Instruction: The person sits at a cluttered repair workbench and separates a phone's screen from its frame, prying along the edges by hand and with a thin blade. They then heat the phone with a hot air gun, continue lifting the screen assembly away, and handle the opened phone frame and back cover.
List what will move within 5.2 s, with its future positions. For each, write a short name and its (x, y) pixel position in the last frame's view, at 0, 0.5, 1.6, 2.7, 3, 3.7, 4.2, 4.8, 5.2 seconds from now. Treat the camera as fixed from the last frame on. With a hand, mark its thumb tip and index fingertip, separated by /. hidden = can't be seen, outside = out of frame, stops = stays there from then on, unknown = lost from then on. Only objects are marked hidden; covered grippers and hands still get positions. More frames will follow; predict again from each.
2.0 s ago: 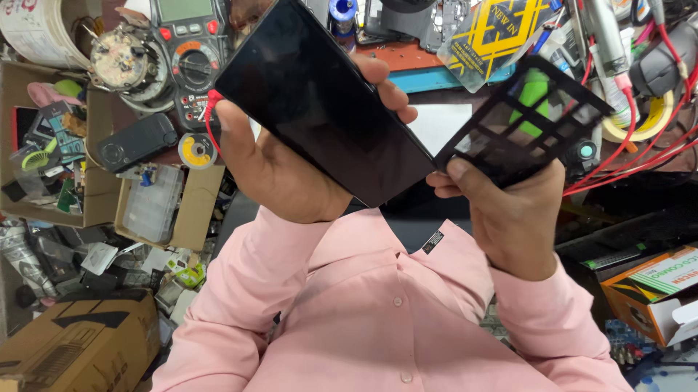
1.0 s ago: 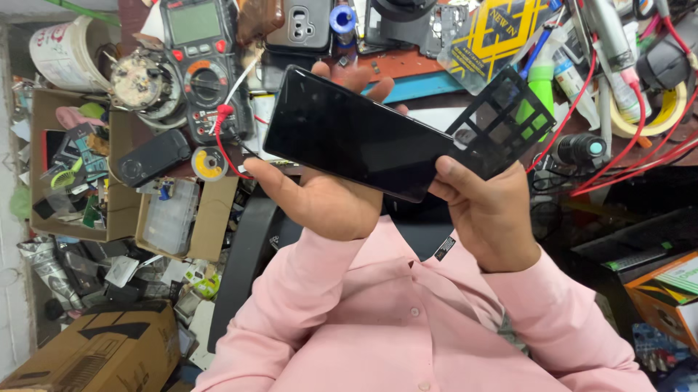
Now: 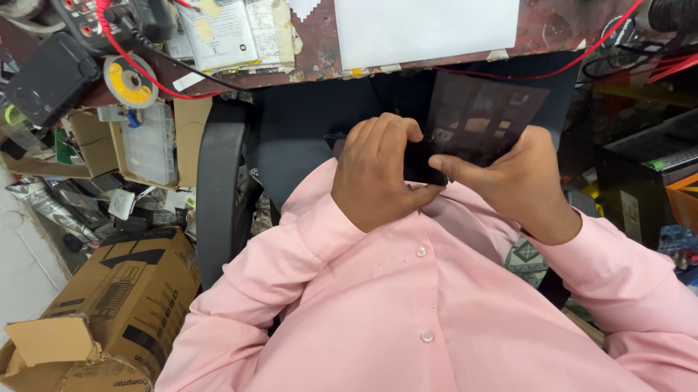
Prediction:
black smartphone with exposed back: (417, 159) (394, 164) (369, 151) (375, 120) (429, 7) (429, 31) (424, 25) outside outside
thin black stencil sheet with square windows: (482, 118) (512, 113) (477, 153) (434, 99) outside (653, 70) outside outside outside
left hand: (434, 179)/(416, 137) (425, 180)/(370, 151) (368, 151)/(340, 135) (351, 110)/(356, 94) outside (361, 72)/(308, 28) (393, 43)/(381, 44) outside outside
right hand: (436, 163)/(449, 141) (465, 144)/(457, 143) (433, 165)/(437, 145) (427, 103)/(394, 89) (629, 15)/outside (588, 96)/(486, 18) outside outside outside

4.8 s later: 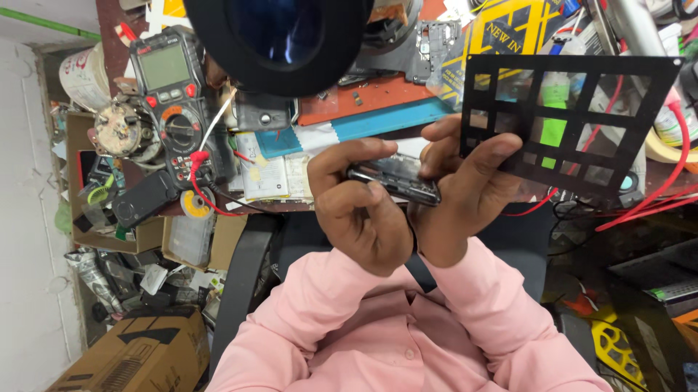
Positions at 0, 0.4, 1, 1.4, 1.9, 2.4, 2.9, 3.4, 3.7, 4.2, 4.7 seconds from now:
black smartphone with exposed back: (395, 179) (407, 169) (416, 157) (417, 155) (425, 162) (430, 154) (429, 164) stops
thin black stencil sheet with square windows: (564, 124) (579, 118) (594, 107) (606, 129) (538, 233) (515, 183) (538, 184) (538, 194) (514, 197) (509, 192) (503, 191)
left hand: (373, 183)/(369, 186) (387, 173)/(389, 168) (389, 165)/(404, 165) (390, 165)/(408, 160) (386, 162)/(404, 161) (384, 149)/(407, 151) (382, 157)/(406, 158) (381, 158)/(405, 160) (382, 158)/(403, 160) stops
right hand: (513, 143)/(457, 136) (529, 143)/(474, 138) (543, 148)/(483, 131) (544, 161)/(532, 93) (501, 191)/(515, 176) (473, 172)/(479, 163) (476, 182)/(482, 170) (472, 183)/(483, 172) (467, 179)/(475, 177) (466, 175)/(477, 171) (457, 173)/(467, 169)

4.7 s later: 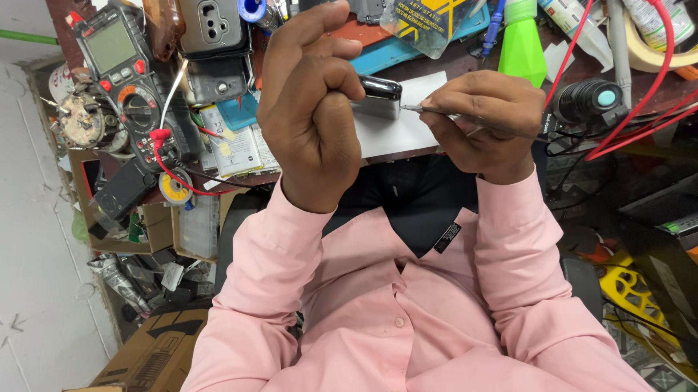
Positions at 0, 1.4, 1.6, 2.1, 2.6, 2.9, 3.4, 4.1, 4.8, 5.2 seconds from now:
black smartphone with exposed back: (377, 89) (375, 105) (375, 106) (356, 104) (355, 108) (357, 107) (323, 86) (307, 70) (314, 66) (320, 66)
thin black stencil sheet with square windows: (471, 118) (460, 145) (453, 156) (466, 143) (516, 150) (489, 145) (469, 113) (440, 115) (450, 96) (435, 109)
left hand: (325, 85)/(347, 89) (325, 103)/(345, 108) (325, 104)/(349, 109) (333, 121)/(353, 111) (331, 125)/(346, 120) (341, 126)/(341, 121) (345, 91)/(285, 98) (335, 69)/(276, 43) (343, 72)/(291, 44) (349, 74)/(299, 48)
right hand: (423, 108)/(430, 100) (410, 133)/(404, 99) (412, 132)/(407, 105) (415, 134)/(414, 106) (431, 128)/(437, 119) (418, 127)/(424, 110) (406, 107)/(408, 90) (386, 101)/(390, 86) (384, 99)/(398, 78) (385, 97)/(394, 84)

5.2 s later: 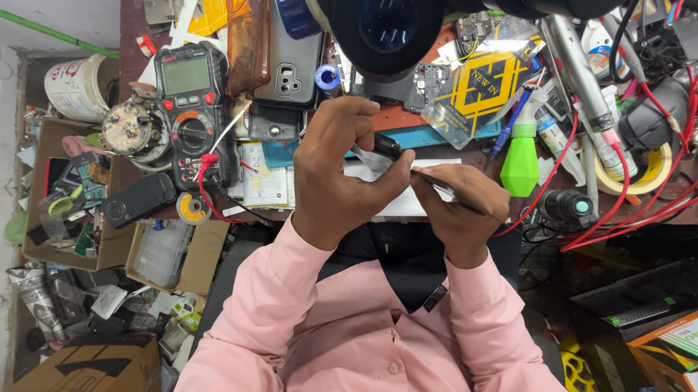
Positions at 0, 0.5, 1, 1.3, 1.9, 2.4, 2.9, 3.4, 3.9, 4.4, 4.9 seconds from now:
black smartphone with exposed back: (384, 146) (397, 148) (395, 157) (380, 150) (355, 142) (353, 138) (348, 134) (350, 134) (356, 136) (377, 147) (387, 161)
thin black stencil sheet with square windows: (456, 194) (461, 195) (450, 197) (451, 201) (449, 190) (444, 188) (449, 188) (451, 187) (445, 187) (434, 186) (436, 194)
left hand: (404, 157)/(373, 131) (415, 159)/(383, 138) (413, 164)/(379, 150) (398, 156)/(364, 130) (368, 140)/(325, 134) (363, 137)/(321, 133) (361, 136)/(319, 135) (355, 132)/(321, 119) (363, 137)/(338, 112) (395, 150)/(362, 141) (402, 165)/(365, 159)

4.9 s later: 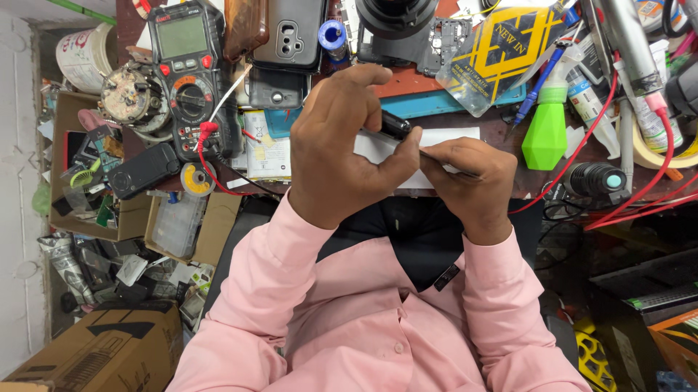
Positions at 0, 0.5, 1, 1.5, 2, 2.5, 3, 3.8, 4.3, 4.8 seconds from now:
black smartphone with exposed back: (394, 125) (343, 124) (336, 123) (334, 129) (348, 138) (370, 138) (379, 145) (388, 147) stops
thin black stencil sheet with square windows: (449, 166) (428, 171) (415, 183) (440, 189) (516, 132) (465, 196) (474, 199) (444, 226) (410, 233) (433, 246)
left hand: (411, 130)/(370, 123) (360, 124)/(317, 119) (340, 133)/(305, 127) (315, 133)/(292, 133) (305, 137)/(288, 140) (344, 157)/(323, 144) (371, 173)/(339, 157) (387, 178)/(360, 168) (377, 182)/(351, 172) (383, 188)/(356, 176)
right hand: (422, 155)/(428, 145) (412, 157)/(413, 143) (401, 170)/(407, 151) (410, 169)/(413, 157) (471, 138)/(483, 126) (418, 166)/(431, 159) (428, 175)/(435, 164) (423, 199)/(428, 169) (414, 199)/(412, 189) (413, 219)/(428, 205)

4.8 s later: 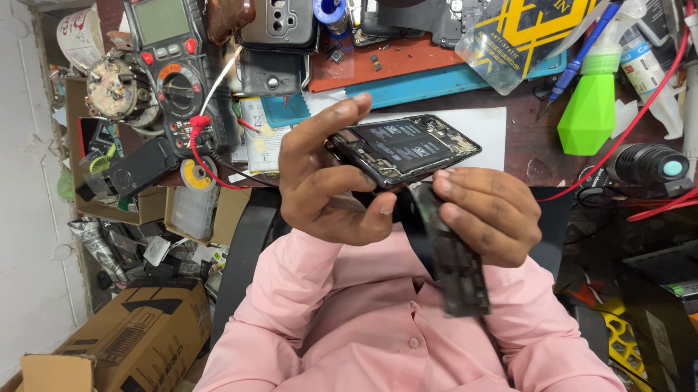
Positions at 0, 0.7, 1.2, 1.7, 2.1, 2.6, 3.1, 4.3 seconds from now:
black smartphone with exposed back: (404, 148) (403, 146) (401, 141) (412, 140) (414, 136) (411, 126) (410, 152) (393, 138)
thin black stencil sheet with square windows: (453, 253) (545, 154) (532, 189) (513, 237) (493, 196) (512, 185) (489, 184) (573, 225)
left hand: (395, 193)/(364, 177) (386, 189)/(367, 172) (368, 174)/(361, 160) (394, 172)/(384, 159) (394, 165)/(381, 153) (381, 155)/(368, 141) (420, 183)/(391, 179) (342, 128)/(337, 126)
right hand: (430, 222)/(448, 207) (499, 140)/(530, 120) (507, 137)/(520, 130) (475, 210)/(472, 180) (475, 172)/(475, 149) (489, 163)/(486, 141) (465, 177)/(463, 155) (528, 202)/(522, 176)

